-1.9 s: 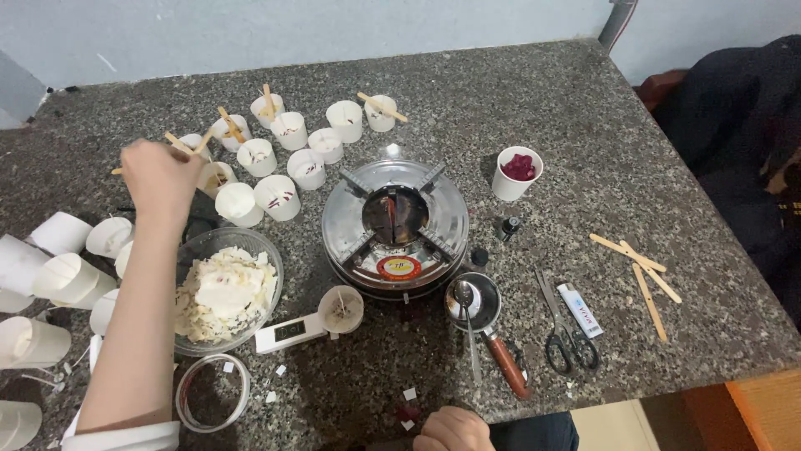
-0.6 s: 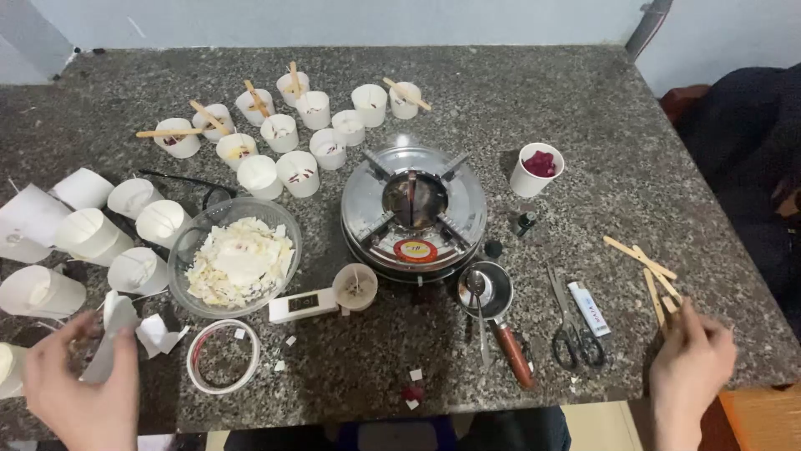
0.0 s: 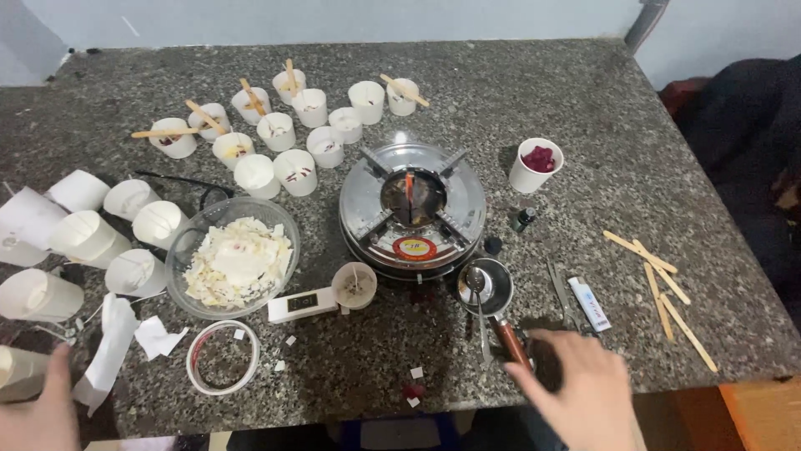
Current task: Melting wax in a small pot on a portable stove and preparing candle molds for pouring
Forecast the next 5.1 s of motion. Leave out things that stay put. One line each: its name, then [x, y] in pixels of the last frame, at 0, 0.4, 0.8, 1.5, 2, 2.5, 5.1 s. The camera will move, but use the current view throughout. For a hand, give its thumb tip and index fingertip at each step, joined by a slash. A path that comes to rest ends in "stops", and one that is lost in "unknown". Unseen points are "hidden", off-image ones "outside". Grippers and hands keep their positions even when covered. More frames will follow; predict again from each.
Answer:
small steel pot with wooden handle: [488, 292] [507, 295] [479, 216] [419, 197] stops
metal spoon: [481, 311] [481, 311] [490, 242] [438, 217] stops
left hand: [59, 345]/[19, 376] [112, 338]/[15, 360] [330, 361]/[297, 336] [329, 366]/[315, 346] [324, 366]/[312, 350] [322, 365]/[310, 350] [106, 382]/[85, 357]
right hand: [518, 364]/[536, 337] [529, 358]/[544, 349] [505, 283]/[498, 294] [427, 252]/[445, 262] [422, 280]/[462, 275] [459, 280]/[490, 286] [504, 317]/[505, 303]

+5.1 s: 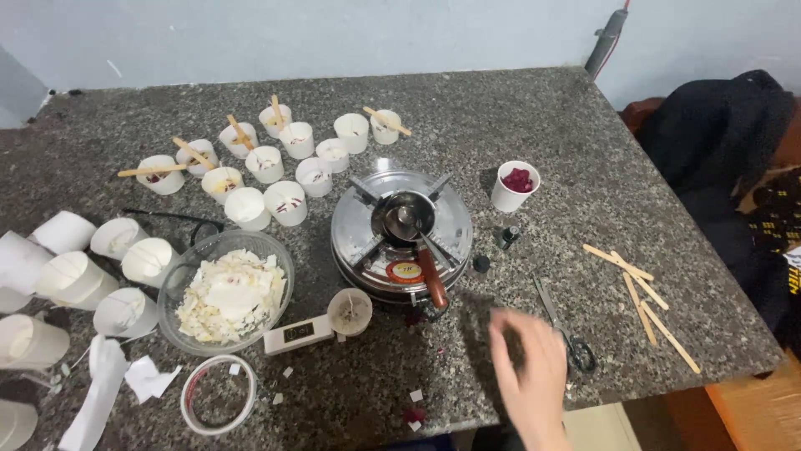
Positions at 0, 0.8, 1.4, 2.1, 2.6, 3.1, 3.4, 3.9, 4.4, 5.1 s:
metal spoon: [425, 238] [461, 191] [255, 317] [244, 318] [245, 317] [247, 315] [250, 306] [263, 279] [439, 209] [333, 255]
left hand: [83, 435]/[60, 408] [220, 392]/[189, 365] [233, 356]/[184, 321] [228, 367]/[188, 346] [242, 370]/[211, 347] [243, 375]/[206, 352] [233, 368]/[172, 349] [231, 369]/[177, 350] [238, 366]/[194, 344] [260, 360]/[217, 333]
right hand: [493, 333]/[493, 318] [504, 209]/[493, 187] [266, 306]/[257, 324] [260, 308]/[249, 315] [257, 305]/[242, 317] [266, 296]/[243, 317] [272, 286]/[252, 303] [307, 255]/[283, 271] [475, 203]/[449, 207] [381, 263]/[352, 252]

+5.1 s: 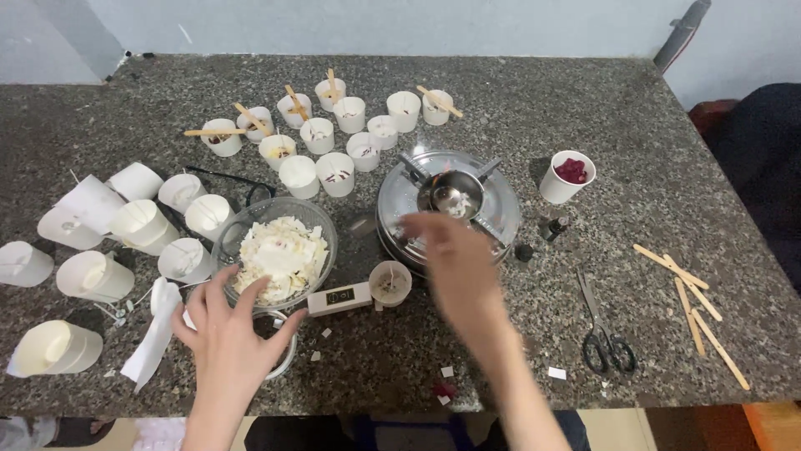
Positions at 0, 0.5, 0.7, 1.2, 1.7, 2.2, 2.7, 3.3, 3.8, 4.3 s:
small steel pot with wooden handle: [457, 198] [457, 198] [457, 198] [457, 198] [457, 198] [457, 198] [460, 201] [461, 198] [452, 170] [447, 186]
metal spoon: [379, 225] [315, 263] [314, 267] [307, 268] [341, 239] [501, 198] [492, 196] [485, 205] [492, 180] [487, 189]
left hand: [304, 317]/[267, 286] [296, 308]/[275, 290] [293, 310]/[276, 291] [297, 309]/[276, 285] [335, 309]/[297, 250] [474, 253]/[456, 197] [491, 276]/[468, 300] [482, 272]/[449, 255] [440, 234]/[420, 240] [427, 242]/[412, 259]
right hand: [430, 234]/[402, 222] [324, 246]/[331, 255] [341, 259]/[327, 238] [328, 238]/[314, 262] [374, 218]/[349, 231] [551, 184]/[520, 191] [520, 188]/[498, 194] [507, 206]/[488, 208] [517, 181]/[493, 180] [528, 192]/[504, 189]

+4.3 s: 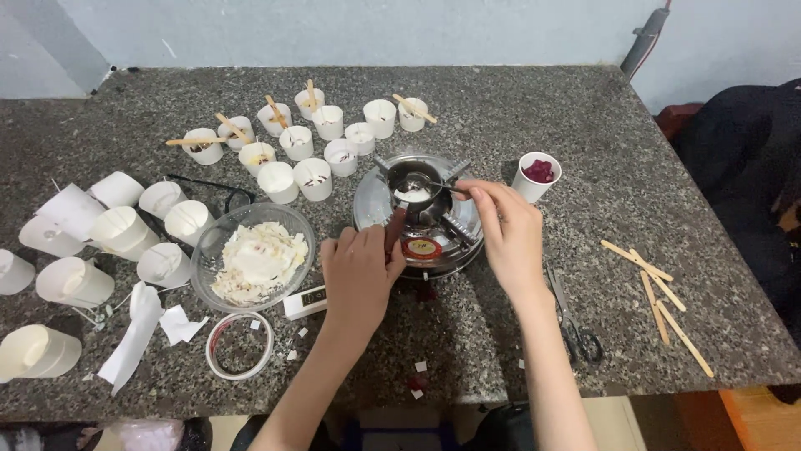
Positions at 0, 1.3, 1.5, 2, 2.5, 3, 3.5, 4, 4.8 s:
small steel pot with wooden handle: [414, 187] [412, 177] [411, 175] [416, 174] [416, 179] [414, 181] [409, 171] [411, 171] [416, 183]
left hand: [394, 240]/[380, 257] [398, 231]/[384, 246] [399, 232]/[382, 244] [403, 231]/[385, 245] [404, 231]/[386, 246] [402, 232]/[385, 246] [391, 222]/[384, 246] [394, 220]/[385, 247] [399, 228]/[390, 252]
right hand: [479, 187]/[458, 186] [420, 296]/[433, 291] stops

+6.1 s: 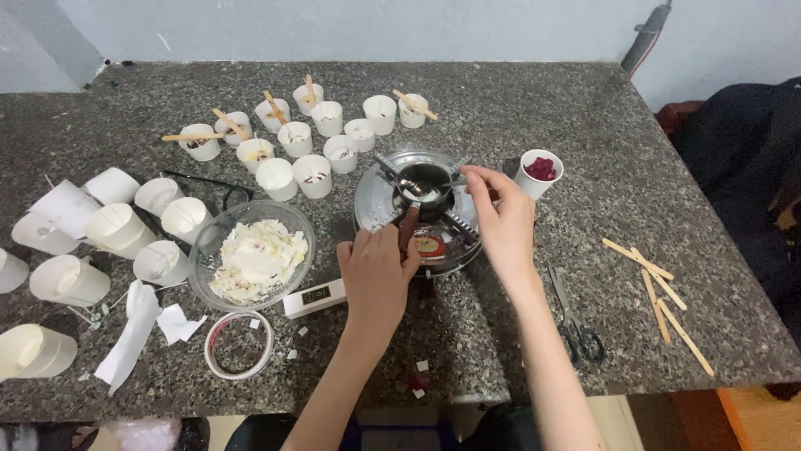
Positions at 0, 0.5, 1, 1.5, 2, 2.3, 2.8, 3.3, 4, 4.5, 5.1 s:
right hand: [471, 173]/[462, 167] [459, 140]/[451, 154] [478, 150]/[457, 162] [479, 163]/[459, 170] [461, 168]/[451, 177] [483, 153]/[463, 173] [485, 156]/[463, 163] [488, 157]/[463, 170] [488, 159]/[463, 177] [502, 154]/[477, 166] [473, 164]/[459, 171]

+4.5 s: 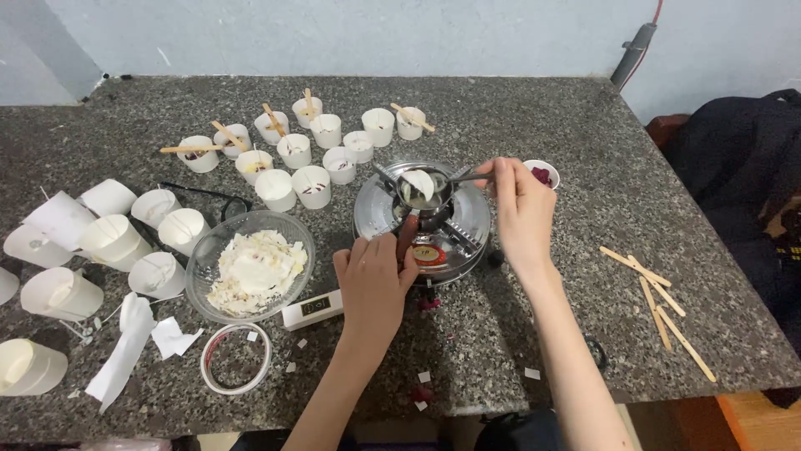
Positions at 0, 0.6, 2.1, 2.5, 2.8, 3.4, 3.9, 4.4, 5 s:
metal spoon: [459, 179] [449, 181] [456, 181] [452, 186] [457, 189] [452, 185] [459, 189] [454, 180] [442, 196]
right hand: [503, 160]/[477, 172] [474, 170]/[460, 177] [493, 164]/[468, 178] [480, 175]/[463, 186] [491, 159]/[469, 180] [477, 168]/[457, 183] [490, 159]/[470, 183] [496, 161]/[470, 177] [466, 184]/[451, 196]

